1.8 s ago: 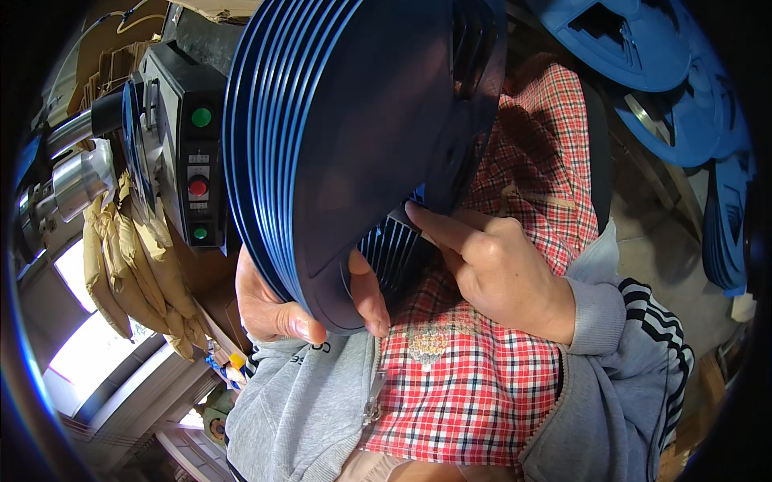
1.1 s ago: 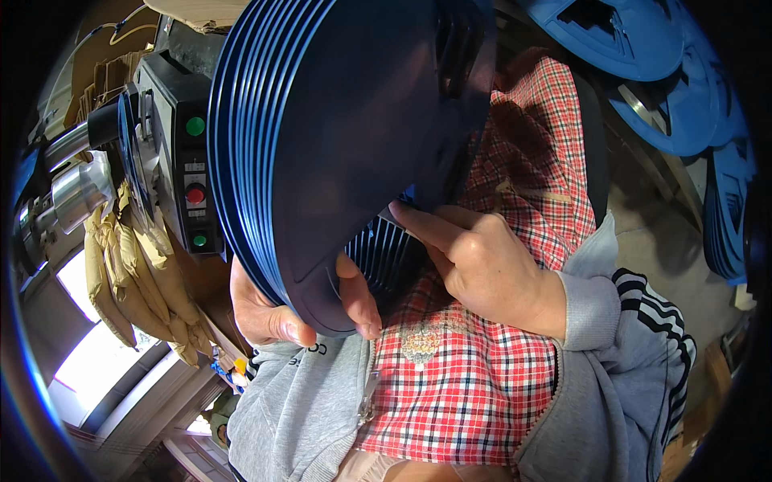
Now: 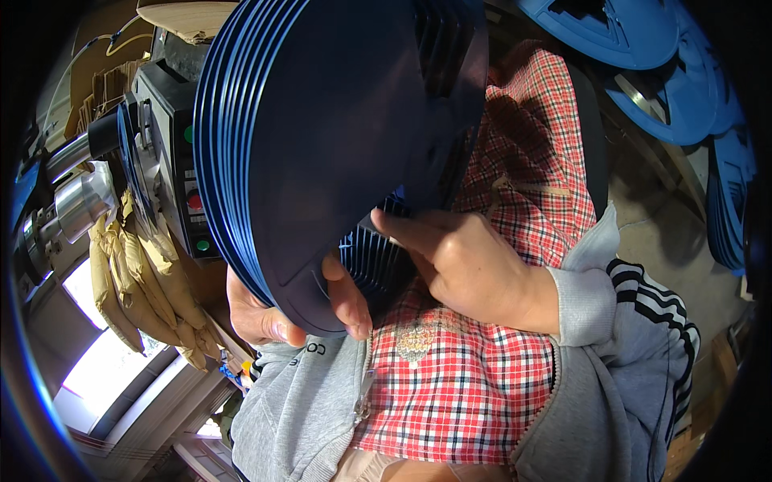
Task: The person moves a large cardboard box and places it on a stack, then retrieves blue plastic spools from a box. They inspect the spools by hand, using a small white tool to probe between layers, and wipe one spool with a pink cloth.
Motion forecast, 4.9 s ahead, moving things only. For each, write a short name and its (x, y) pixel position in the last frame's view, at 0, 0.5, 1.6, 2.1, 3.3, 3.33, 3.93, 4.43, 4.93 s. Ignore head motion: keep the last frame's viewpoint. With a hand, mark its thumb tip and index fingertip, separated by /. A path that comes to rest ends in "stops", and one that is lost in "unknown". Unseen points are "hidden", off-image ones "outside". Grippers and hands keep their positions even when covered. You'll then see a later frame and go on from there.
small knife with white-wrapped handle: (386, 234) (389, 228) (385, 233) (382, 234) (382, 245) (381, 251) (418, 240) (432, 245) (434, 254)
left hand: (285, 338)/(324, 264) (274, 342)/(316, 256) (270, 347)/(312, 267) (287, 335)/(329, 276) (289, 352)/(333, 296) (286, 354)/(331, 295) (276, 336)/(315, 268) (279, 326)/(316, 254) (277, 330)/(312, 262)
right hand: (423, 257)/(375, 217) (411, 237)/(380, 205) (411, 250)/(377, 214) (399, 245)/(378, 219) (401, 257)/(375, 226) (400, 260)/(373, 231) (440, 243)/(405, 218) (450, 250)/(429, 228) (454, 258)/(432, 239)

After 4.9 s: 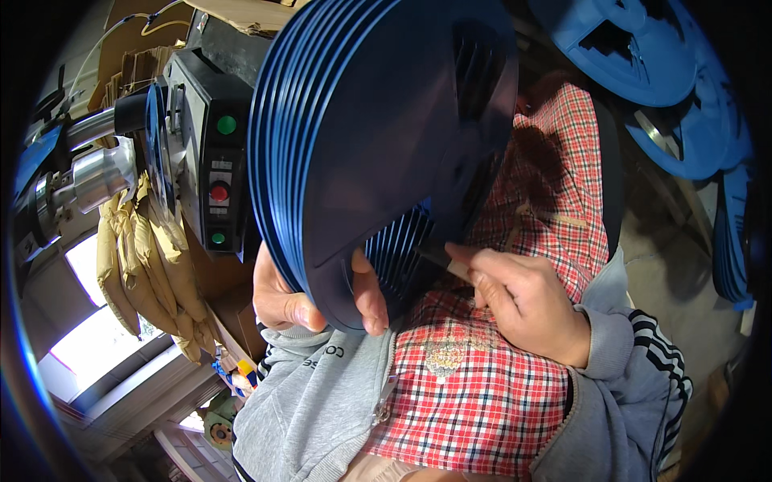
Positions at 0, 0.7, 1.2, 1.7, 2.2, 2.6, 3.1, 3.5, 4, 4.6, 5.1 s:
stack of blue plastic spool discs: (380, 154) (409, 111) (402, 163) (461, 123) (559, 134) (513, 120) (435, 103) (408, 124) (434, 133) (423, 132) (442, 120)
small knife with white-wrapped handle: (460, 270) (506, 144) (521, 87) (645, 101) (624, 230) (487, 252) (639, 241) (629, 230) (598, 197) (575, 241) (401, 369)
left hand: (308, 325)/(353, 262) (352, 307)/(369, 231) (323, 328)/(351, 273) (377, 355)/(408, 300) (337, 308)/(371, 204) (403, 101)/(527, 168) (430, 273)/(466, 167) (384, 270)/(443, 188) (406, 272)/(455, 190) (411, 279)/(462, 192) (415, 307)/(462, 187)
right hand: (478, 275)/(458, 255) (382, 345)/(407, 332) (519, 79)/(512, 92) (630, 82)/(575, 85) (526, 265)/(455, 194) (412, 303)/(417, 246) (669, 254)/(618, 218) (636, 260)/(628, 119) (610, 224)/(592, 106) (585, 258)/(569, 157) (426, 360)/(427, 374)

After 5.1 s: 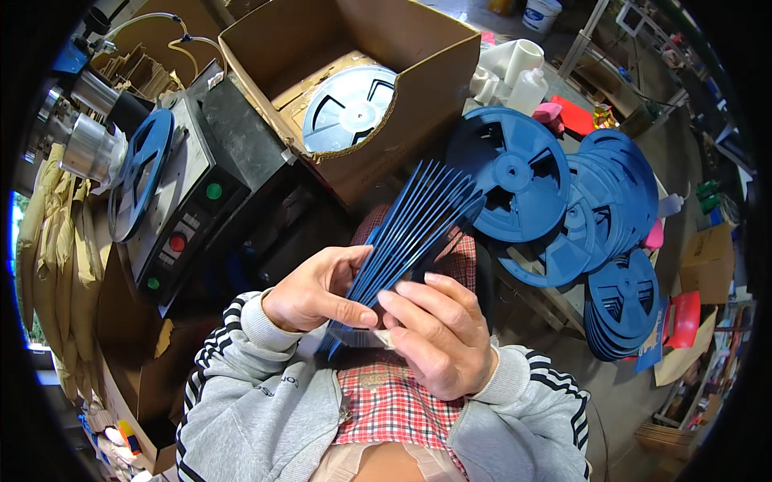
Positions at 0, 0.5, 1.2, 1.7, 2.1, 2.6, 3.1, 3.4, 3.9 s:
small knife with white-wrapped handle: (380, 339) (381, 345) (493, 270) (475, 281) (462, 297) (463, 295) (479, 273) (476, 278) (464, 301)
left hand: (378, 321)/(403, 269) (390, 330)/(419, 277) (365, 326)/(392, 288) (362, 334)/(389, 291) (363, 337)/(387, 295) stops
right hand: (388, 341)/(400, 326) (393, 338)/(407, 331) (496, 277)/(495, 254) (482, 285)/(472, 247) (469, 300)/(460, 260) (468, 297)/(461, 259) (486, 277)/(475, 243) (482, 281)/(471, 246) (471, 303)/(458, 262)

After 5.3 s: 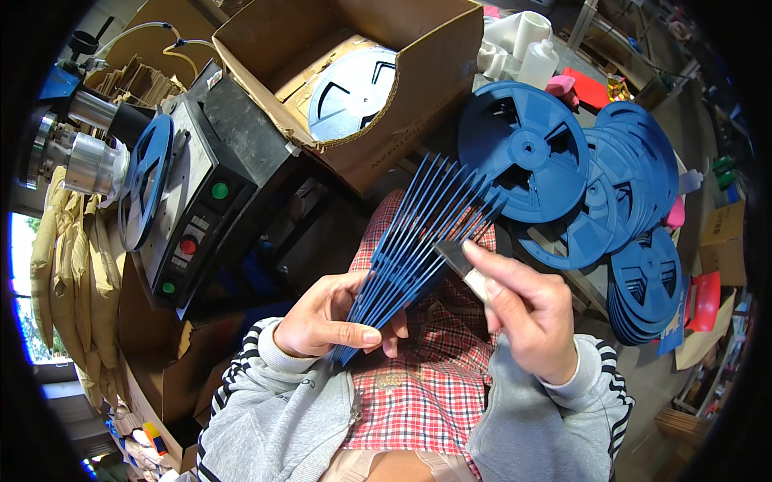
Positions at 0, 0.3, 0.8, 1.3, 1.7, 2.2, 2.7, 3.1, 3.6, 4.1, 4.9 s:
small knife with white-wrapped handle: (476, 282) (491, 249) (488, 257) (475, 272) (489, 242) (477, 259) (441, 320) (483, 245) (454, 301) (482, 246) (457, 284)
right hand: (483, 295)/(462, 252) (500, 256)/(483, 219) (501, 262)/(481, 221) (488, 278)/(465, 241) (499, 246)/(480, 214) (491, 266)/(470, 226) (464, 318)/(428, 284) (496, 249)/(474, 214) (470, 303)/(442, 264) (493, 255)/(472, 219) (469, 292)/(442, 256)

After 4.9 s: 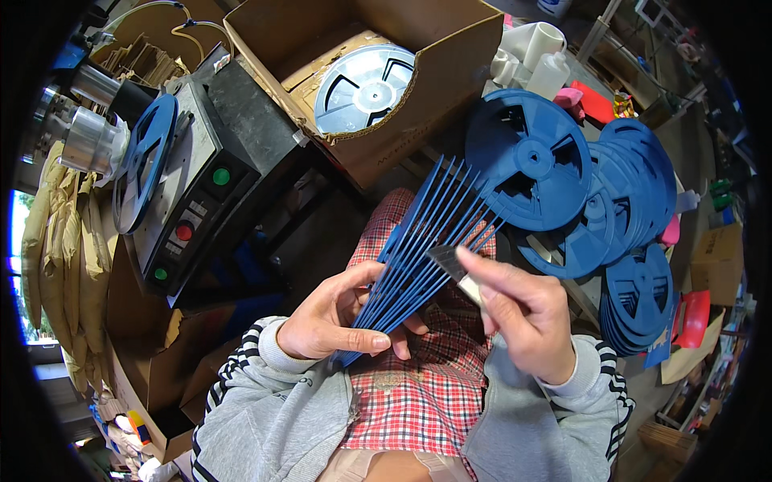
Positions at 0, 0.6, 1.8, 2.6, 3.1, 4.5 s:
small knife with white-wrapped handle: (470, 287) (486, 251) (484, 242) (460, 282) (483, 244) (480, 241)
right hand: (481, 295)/(457, 258) (495, 261)/(478, 221) (494, 246)/(476, 211) (476, 286)/(455, 246) (496, 252)/(476, 214) (496, 249)/(471, 215)

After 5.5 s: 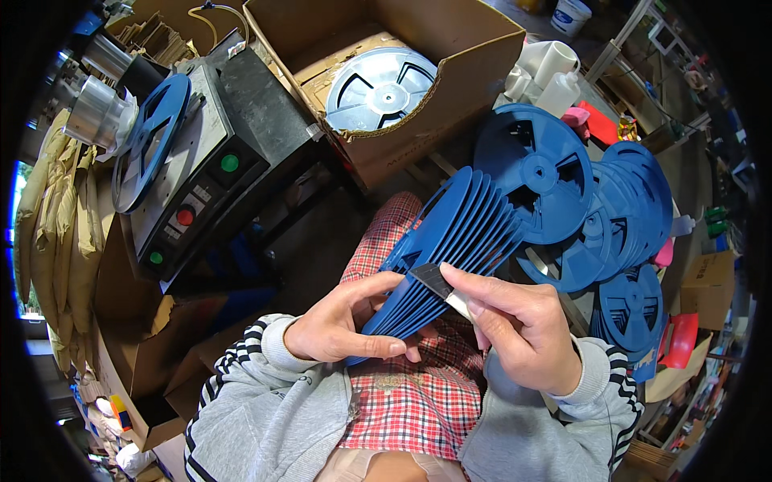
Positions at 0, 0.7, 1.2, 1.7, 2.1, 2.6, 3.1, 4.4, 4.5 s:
stack of blue plastic spool discs: (440, 259) (435, 253) (436, 253) (434, 247) (444, 239) (441, 235) (442, 238) (435, 243) (436, 241)
small knife with white-wrapped handle: (458, 302) (477, 256) (456, 288) (426, 339) (412, 343) (407, 359) (424, 344) (481, 306) (483, 303)
left hand: (403, 351)/(427, 280) (397, 339)/(415, 263) (397, 337)/(415, 268) (397, 333)/(422, 284) (400, 336)/(420, 289) (397, 332)/(418, 281) (395, 339)/(417, 287) (403, 334)/(423, 282) (404, 333)/(422, 283)
right hand: (480, 299)/(451, 262) (491, 258)/(472, 221) (472, 294)/(448, 252) (441, 330)/(458, 322) (425, 332)/(440, 322) (422, 344)/(432, 337) (436, 336)/(454, 331) (494, 310)/(483, 266) (493, 311)/(479, 268)

